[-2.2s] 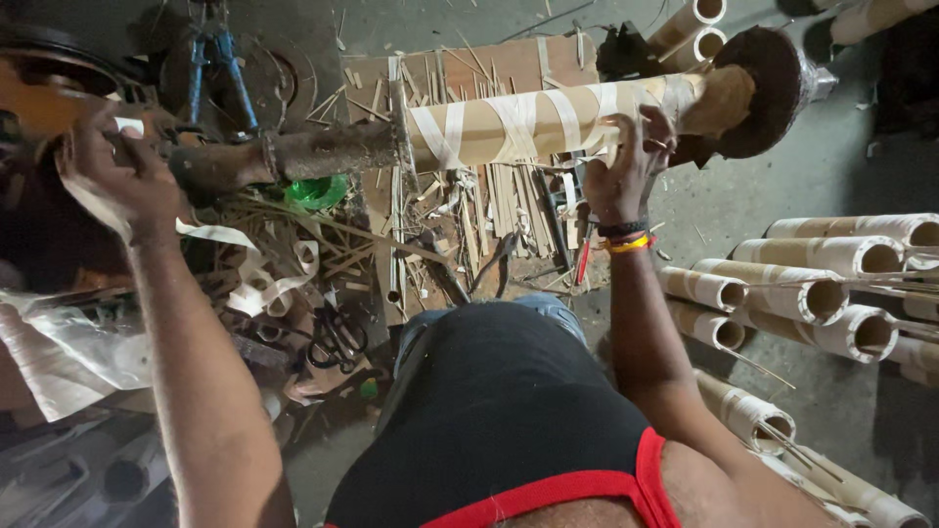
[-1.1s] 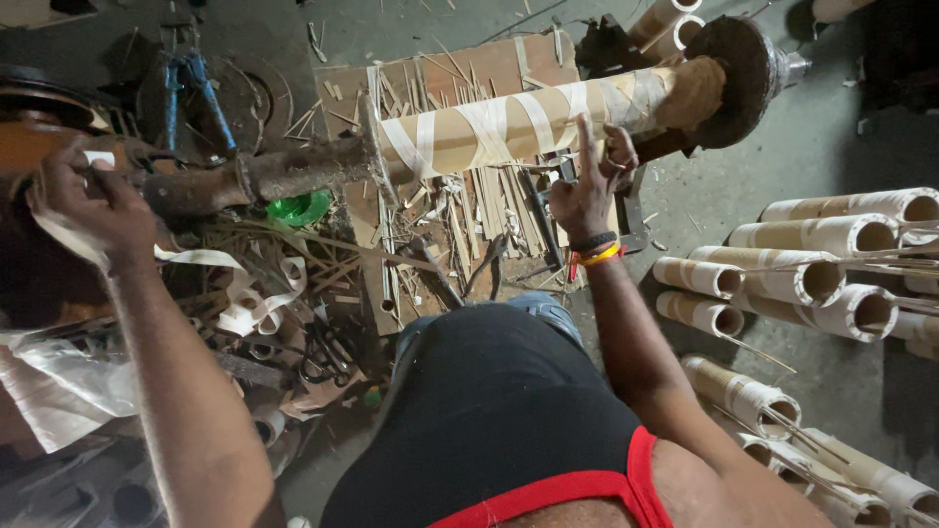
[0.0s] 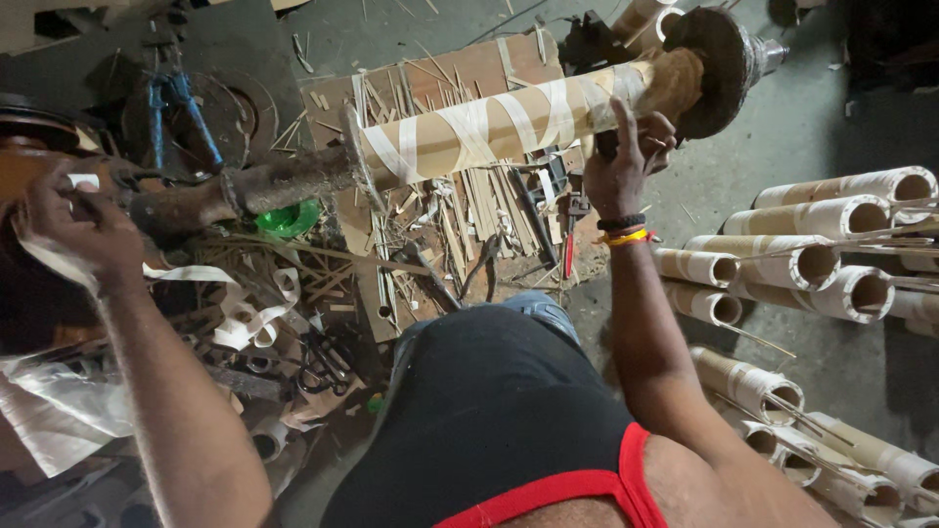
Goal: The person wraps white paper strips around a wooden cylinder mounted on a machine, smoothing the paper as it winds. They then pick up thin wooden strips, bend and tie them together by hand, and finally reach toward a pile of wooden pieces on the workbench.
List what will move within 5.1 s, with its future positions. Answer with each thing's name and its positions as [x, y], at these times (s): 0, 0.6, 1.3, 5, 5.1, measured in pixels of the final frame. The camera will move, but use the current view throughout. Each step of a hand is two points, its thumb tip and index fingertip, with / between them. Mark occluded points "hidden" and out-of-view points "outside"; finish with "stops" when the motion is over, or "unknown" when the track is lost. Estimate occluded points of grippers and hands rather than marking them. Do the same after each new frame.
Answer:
long white paper strip: [169, 273] [171, 274] [173, 279] [155, 295] [157, 296]
left hand: [81, 197]/[77, 172] [80, 186]/[78, 170] [88, 181]/[66, 164] [55, 202]/[43, 187] [59, 205]/[47, 186]
right hand: [599, 150]/[615, 101] [639, 156]/[660, 94] [476, 215]/[475, 143] [452, 207]/[438, 152] [465, 202]/[471, 141]

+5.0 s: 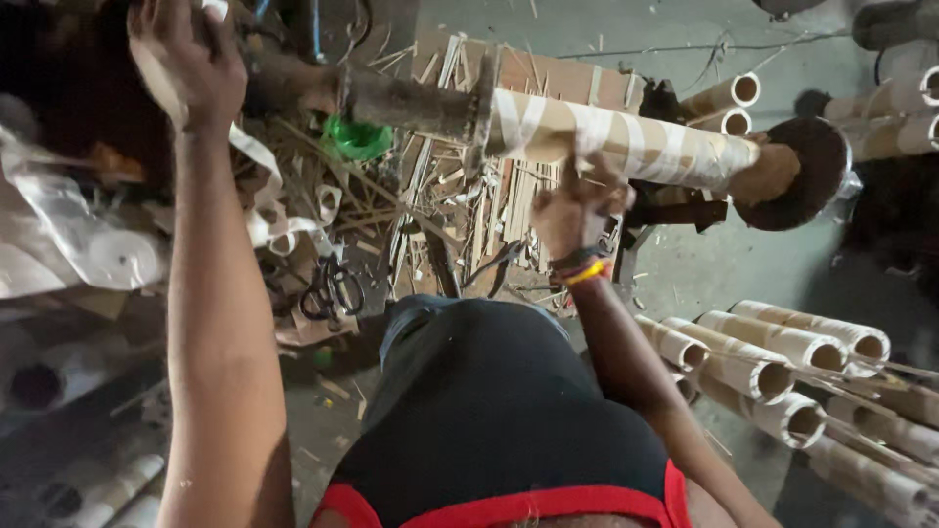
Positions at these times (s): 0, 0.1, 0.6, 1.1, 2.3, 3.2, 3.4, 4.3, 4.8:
long white paper strip: [249, 147] [257, 150] [301, 189] [587, 293] [659, 199] [657, 161] [656, 161] [655, 162] [660, 168]
left hand: [205, 3]/outside [209, 7]/outside [247, 21]/outside [575, 275]/[589, 249] [498, 189]/[496, 188] [513, 119]/[502, 121] [513, 119]/[501, 118] [524, 125]/[504, 113] [509, 119]/[507, 106]
right hand: [554, 191]/[579, 131] [565, 192]/[605, 136] [614, 222]/[668, 172] [622, 284]/[626, 198] [779, 197]/[799, 156] [756, 172]/[801, 158] [803, 172]/[832, 153] [611, 190]/[663, 150] [529, 191]/[565, 142]

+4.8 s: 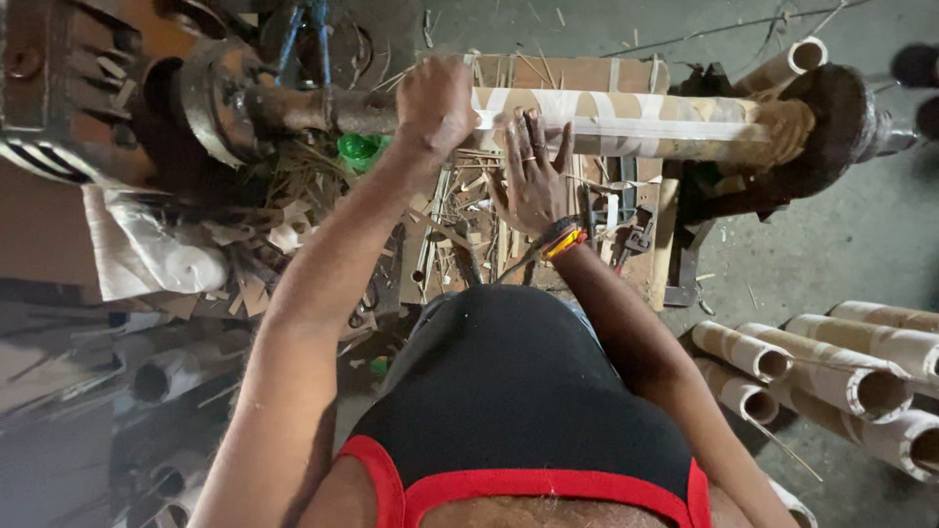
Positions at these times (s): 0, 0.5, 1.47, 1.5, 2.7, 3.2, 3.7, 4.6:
left hand: [463, 104]/[459, 91] [442, 114]/[442, 97] [426, 100]/[426, 91] [426, 101]/[429, 92] [462, 171]/[456, 127] [466, 176]/[452, 117] [466, 177]/[450, 120] [513, 180]/[495, 110]
right hand: [488, 170]/[511, 116] [452, 169]/[463, 108] [428, 153]/[492, 53] [428, 154]/[491, 53] [477, 112]/[499, 36] [459, 83]/outside [449, 83]/outside [684, 144]/[747, 88]

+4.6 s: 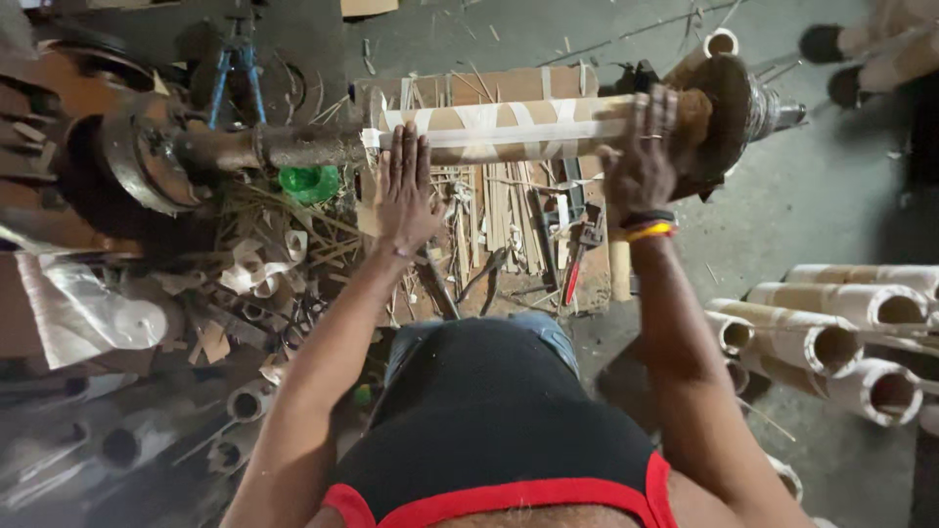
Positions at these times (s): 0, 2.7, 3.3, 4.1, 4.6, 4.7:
paper-wrapped cylinder on metal spindle: [521, 129] [539, 119] [524, 117] stops
curled white paper strip: hidden [267, 266] [267, 266] [247, 248] [91, 249] [100, 268]
right hand: [593, 141]/[639, 85] [738, 117]/[761, 98] [468, 151]/[475, 120] [343, 227]/[336, 199] [339, 223]/[330, 193] [341, 222]/[331, 191]

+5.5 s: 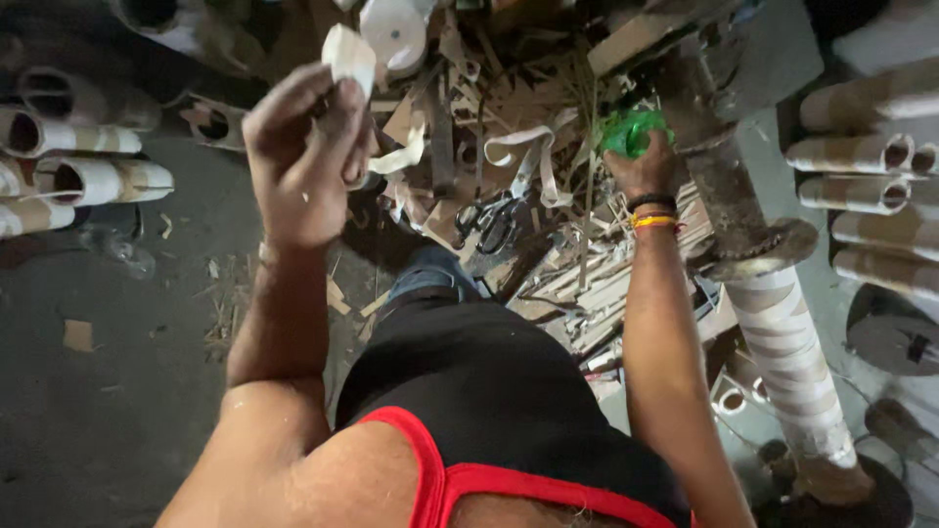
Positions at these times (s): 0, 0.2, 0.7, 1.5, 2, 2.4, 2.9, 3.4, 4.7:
curled white paper strip: [359, 88] [372, 98] [368, 95] [315, 147] [430, 165] [495, 203] [622, 264] [625, 232] [676, 247]
left hand: [349, 83]/[368, 80] [361, 108]/[352, 83] [387, 91]/[396, 65] [317, 174]/[308, 146] [395, 171]/[409, 159] [460, 188]/[467, 176] [581, 238]/[584, 222] [588, 207]/[591, 193] [644, 217]/[641, 210]
right hand: [605, 144]/[639, 121] [608, 150]/[634, 129] [621, 130]/[635, 117] [653, 145]/[650, 117] [655, 188]/[643, 178] [686, 322]/[718, 308] [717, 304]/[755, 276] [725, 320]/[761, 300] [716, 369]/[786, 359]

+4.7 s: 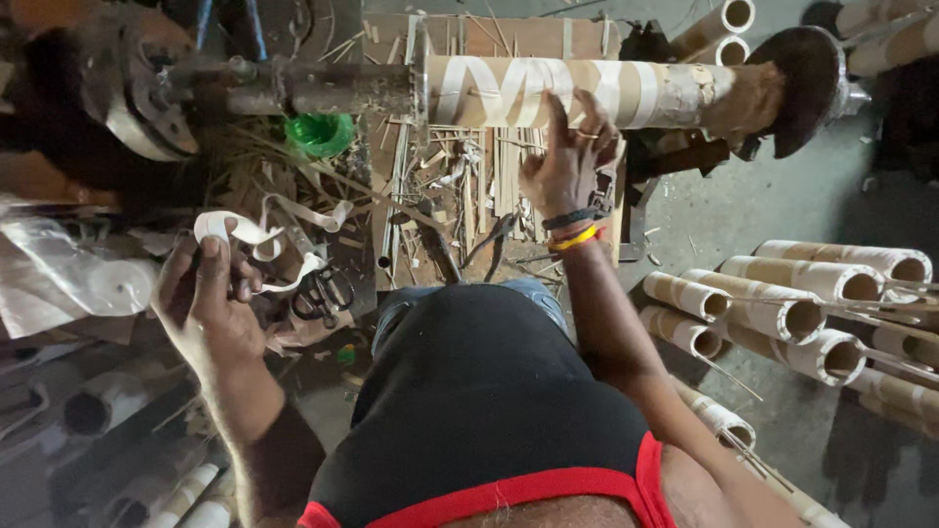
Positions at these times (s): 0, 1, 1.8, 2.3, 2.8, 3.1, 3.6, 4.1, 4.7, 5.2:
curled white paper strip: [242, 232] [274, 207] [288, 191] [284, 199] [295, 195] [285, 192] [278, 201] [299, 179] [305, 184] [288, 196]
left hand: [209, 243]/[220, 232] [240, 222]/[243, 209] [251, 206]/[262, 198] [249, 209]/[253, 199] [266, 202]/[277, 189] [260, 210]/[260, 190] [245, 214]/[255, 209] [268, 196]/[276, 188] [277, 196]/[281, 182] [263, 207]/[271, 193]
right hand: [550, 163]/[558, 97] [605, 165]/[649, 94] [595, 156]/[638, 89] [600, 156]/[642, 85] [501, 164]/[511, 77] [472, 166]/[461, 89] [593, 163]/[631, 91] [622, 157]/[674, 88] [553, 153]/[584, 80] [462, 157]/[455, 90]

